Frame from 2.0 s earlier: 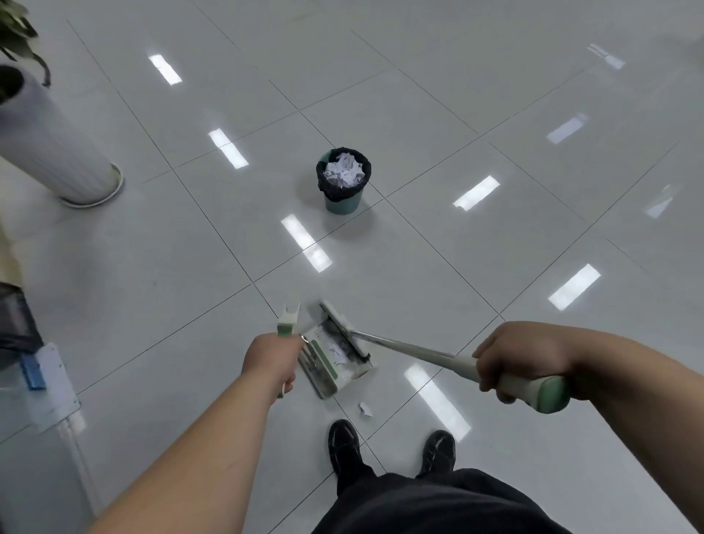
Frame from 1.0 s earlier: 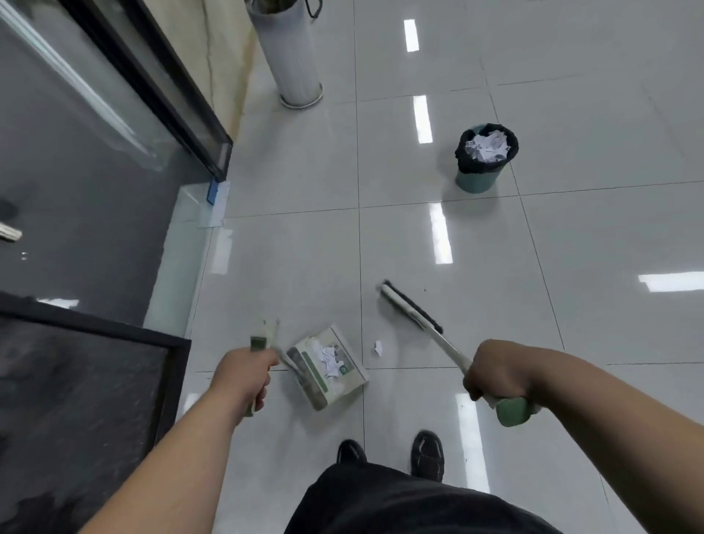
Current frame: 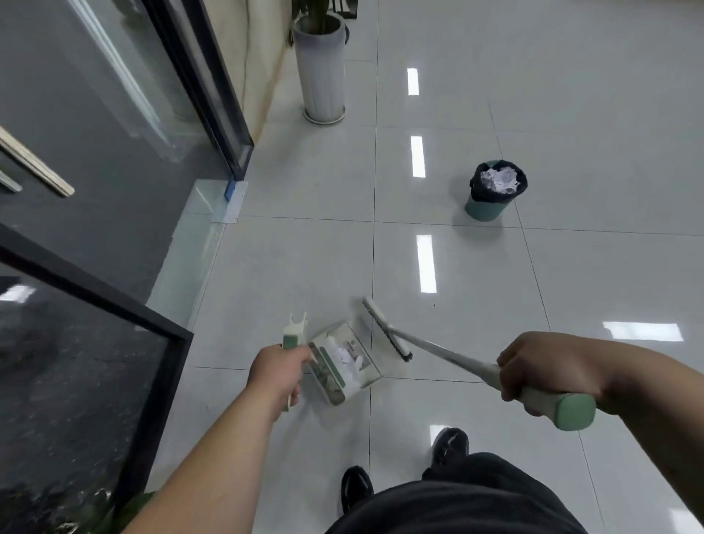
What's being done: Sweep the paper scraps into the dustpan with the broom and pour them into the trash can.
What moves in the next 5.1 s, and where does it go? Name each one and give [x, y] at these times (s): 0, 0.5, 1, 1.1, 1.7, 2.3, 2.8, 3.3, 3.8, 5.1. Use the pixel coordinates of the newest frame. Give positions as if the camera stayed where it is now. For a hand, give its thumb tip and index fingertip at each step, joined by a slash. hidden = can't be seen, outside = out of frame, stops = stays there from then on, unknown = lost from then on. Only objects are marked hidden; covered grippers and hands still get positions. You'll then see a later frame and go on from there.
white and green broom: [440, 352] [590, 251] [669, 195] [663, 190] [612, 124] [627, 122] [658, 135] [675, 143] [687, 138] outside
long-handled dustpan: [341, 363] [406, 284] [461, 202] [464, 187] [499, 125] [516, 143] [517, 144] [519, 141] [506, 117] [424, 175]
pile of white paper scraps: [344, 357] [477, 243] [580, 119] [584, 98] [574, 22] [576, 76] [494, 187] stops
left hand: [307, 358]/[300, 364] [427, 241]/[423, 243] [520, 127]/[519, 131] [529, 110]/[529, 113] [526, 62]/[523, 59] [533, 126]/[526, 127] [553, 137]/[549, 136] [555, 149]/[549, 158] [577, 123]/[572, 130] [444, 32]/[438, 36]
right hand: [496, 389]/[479, 384] [627, 272]/[612, 276] [696, 161]/[676, 173] [685, 149]/[665, 160] [636, 90]/[620, 103] [648, 80]/[629, 96] [680, 87]/[657, 104] [691, 92]/[670, 110] [696, 86]/[674, 105] outside

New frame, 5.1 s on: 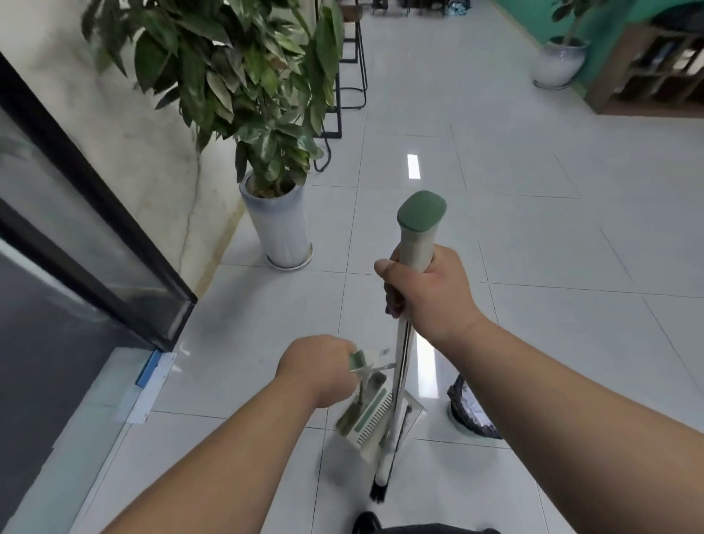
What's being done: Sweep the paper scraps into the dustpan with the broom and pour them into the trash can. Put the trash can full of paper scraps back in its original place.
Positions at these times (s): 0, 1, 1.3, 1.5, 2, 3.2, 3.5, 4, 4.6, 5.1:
white and green broom: [403, 358] [443, 346] [423, 352] [391, 321] [328, 331] [214, 424] [214, 424] [214, 424] hidden hidden
long-handled dustpan: [377, 418] [412, 426] [407, 430] [380, 421] [345, 406] [374, 393] [374, 393] [374, 393] [374, 393] hidden
teal trash can with black liner: [471, 407] [471, 407] [471, 407] [471, 407] [471, 407] [471, 407] [471, 407] [483, 403] [588, 425] outside
pile of white paper scraps: [474, 405] [474, 405] [474, 405] [474, 405] [474, 405] [474, 405] [474, 405] [485, 402] [592, 424] outside
left hand: [353, 366]/[345, 365] [384, 357]/[371, 363] [379, 360]/[367, 370] [368, 349]/[355, 368] [319, 341]/[311, 351] [472, 404]/[460, 401] [473, 402]/[461, 398] [473, 395]/[466, 389] [574, 384]/[575, 384] outside
right hand: [378, 265]/[397, 284] [387, 270]/[405, 271] [371, 290]/[384, 284] [363, 291]/[368, 280] [407, 354]/[404, 345] [517, 401]/[515, 400] [523, 402]/[523, 400] [521, 414]/[528, 410] [662, 461]/[665, 471] unknown

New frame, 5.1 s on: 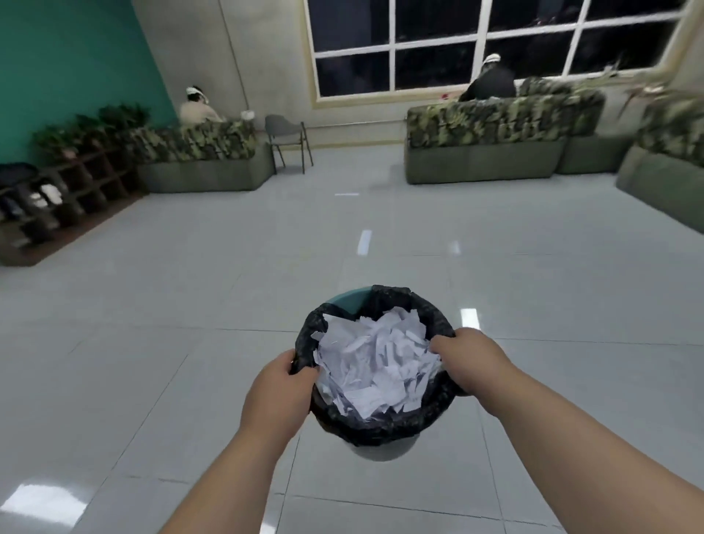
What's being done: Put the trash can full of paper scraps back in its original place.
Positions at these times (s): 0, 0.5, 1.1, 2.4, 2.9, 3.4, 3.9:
teal trash can with black liner: [376, 367] outside outside hidden hidden hidden hidden
pile of white paper scraps: [376, 362] outside outside hidden hidden hidden hidden
left hand: [310, 376]/[318, 372] outside outside unknown
right hand: [436, 346]/[441, 357] outside outside unknown

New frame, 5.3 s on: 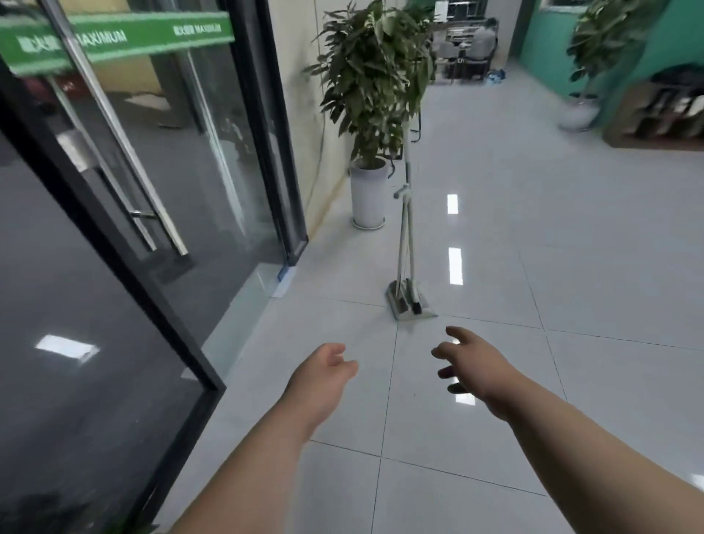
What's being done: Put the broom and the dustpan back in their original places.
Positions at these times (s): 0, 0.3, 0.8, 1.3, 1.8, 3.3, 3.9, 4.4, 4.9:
white and green broom: [410, 226] [410, 226] [410, 226] [410, 226] [405, 225] [194, 419] outside hidden hidden
long-handled dustpan: [408, 302] [408, 302] [408, 302] [408, 302] [421, 191] [346, 334] outside outside hidden
left hand: [354, 360]/[347, 343] [382, 273]/[377, 269] [400, 187]/[394, 190] [410, 177]/[405, 179] [404, 192]/[402, 195] [292, 337]/[270, 349] outside unknown
right hand: [436, 351]/[443, 329] [439, 274]/[445, 265] [431, 190]/[433, 191] [424, 153]/[424, 153] [409, 163]/[410, 167] [273, 322]/[235, 328] outside outside unknown

